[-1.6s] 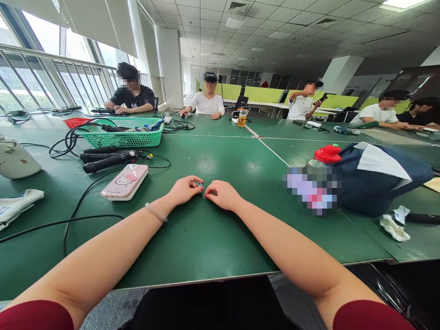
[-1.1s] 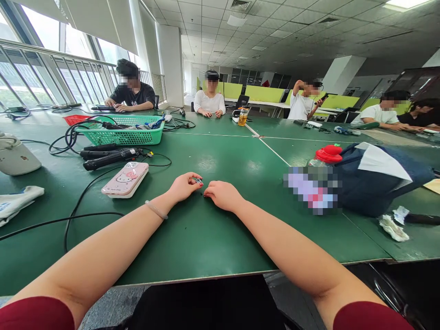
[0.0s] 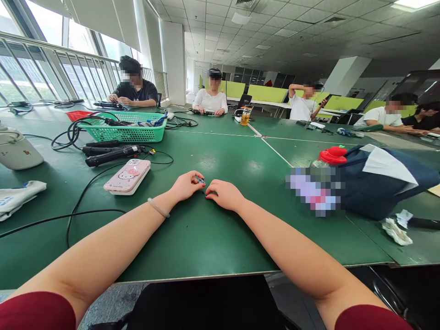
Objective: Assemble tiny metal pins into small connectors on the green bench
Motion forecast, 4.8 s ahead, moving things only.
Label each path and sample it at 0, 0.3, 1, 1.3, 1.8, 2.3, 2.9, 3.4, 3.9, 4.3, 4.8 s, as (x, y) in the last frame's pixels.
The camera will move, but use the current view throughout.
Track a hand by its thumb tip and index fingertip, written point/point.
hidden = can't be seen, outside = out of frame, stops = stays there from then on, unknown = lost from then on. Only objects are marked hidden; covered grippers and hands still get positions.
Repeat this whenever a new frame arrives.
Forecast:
left hand: (205, 186)/(203, 181) (204, 186)/(205, 180) (204, 186)/(201, 181) (206, 189)/(202, 183) (204, 187)/(199, 182) (203, 187)/(198, 182) (208, 192)/(202, 185) stops
right hand: (207, 196)/(207, 196) (206, 195)/(208, 196) (208, 192)/(209, 194) (213, 185)/(213, 189) (206, 194)/(207, 196) (206, 195)/(207, 197) (209, 185)/(207, 188) stops

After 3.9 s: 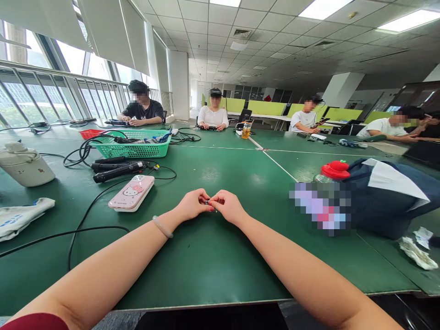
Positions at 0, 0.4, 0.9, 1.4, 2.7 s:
left hand: (213, 210)/(207, 202) (214, 208)/(207, 201) (214, 210)/(207, 201) (213, 210)/(207, 201) (210, 200)/(208, 195)

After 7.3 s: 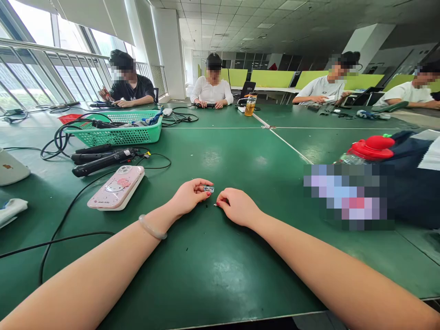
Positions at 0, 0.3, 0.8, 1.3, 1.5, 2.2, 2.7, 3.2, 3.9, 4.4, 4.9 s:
left hand: (212, 195)/(213, 186) (212, 194)/(213, 186) (212, 192)/(212, 185) (215, 194)/(212, 188) (216, 195)/(214, 190) (215, 191)/(214, 189) (216, 194)/(216, 190) (215, 190)/(215, 184) (218, 201)/(215, 195) (217, 197)/(215, 191) (213, 191)/(217, 187)
right hand: (221, 202)/(219, 207) (221, 199)/(219, 203) (214, 203)/(211, 204) (214, 194)/(212, 197) (218, 188)/(216, 192) (220, 188)/(216, 189) (220, 192)/(212, 190) (219, 204)/(218, 204) (221, 193)/(218, 197) (223, 192)/(219, 190) (215, 195)/(217, 195)

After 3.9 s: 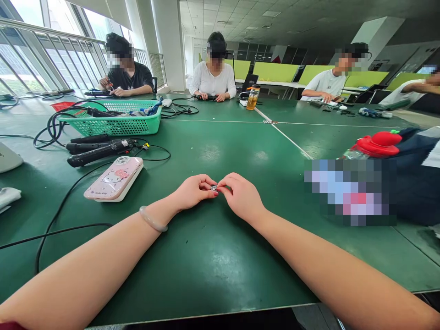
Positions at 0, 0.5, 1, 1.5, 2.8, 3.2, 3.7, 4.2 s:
small metal connector: (214, 188) (215, 186) (212, 184) (184, 172) hidden (197, 180) (208, 185) (207, 188)
left hand: (218, 194)/(216, 188) (217, 190)/(216, 185) (214, 184)/(217, 180) (187, 173)/(191, 169) (169, 171)/(171, 167) (205, 181)/(209, 175) (215, 187)/(219, 179) (209, 184)/(215, 184)
right hand: (221, 187)/(219, 190) (224, 186)/(219, 184) (216, 189)/(217, 188) (218, 189)/(217, 192) (221, 190)/(216, 185) (219, 193)/(214, 186) (212, 199)/(209, 190) (213, 197)/(209, 200)

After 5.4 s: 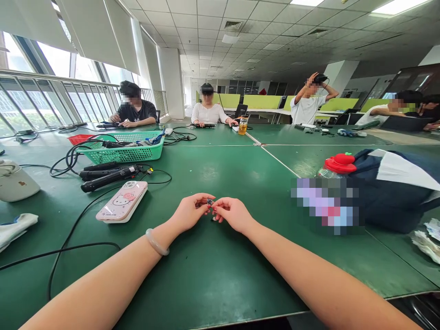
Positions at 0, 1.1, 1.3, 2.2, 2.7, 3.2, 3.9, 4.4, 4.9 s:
small metal connector: (210, 203) (209, 204) (204, 204) (205, 208) (205, 212) (202, 205) (203, 205) (207, 208) (208, 208)
left hand: (211, 206)/(214, 199) (210, 210)/(215, 202) (206, 207)/(209, 203) (208, 212)/(204, 206) (211, 219)/(205, 211) (206, 209)/(202, 206) (206, 208)/(208, 206) (209, 211)/(210, 208) (210, 212)/(211, 208)
right hand: (213, 209)/(213, 209) (214, 208)/(218, 214) (217, 219)/(219, 220) (215, 212)/(216, 216) (211, 211)/(211, 213) (212, 222)/(210, 214) (213, 216)/(211, 221) (217, 205)/(215, 209) (216, 208)/(216, 211)

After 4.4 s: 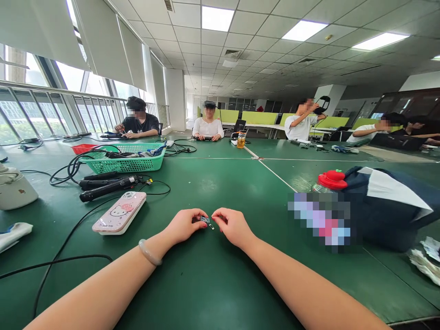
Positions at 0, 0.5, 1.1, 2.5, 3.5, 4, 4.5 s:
right hand: (216, 217)/(213, 221) (215, 221)/(214, 224) (215, 217)/(209, 217) (213, 220)/(207, 220) (215, 227)/(211, 218) (221, 225)/(216, 229) (213, 229)/(210, 223)

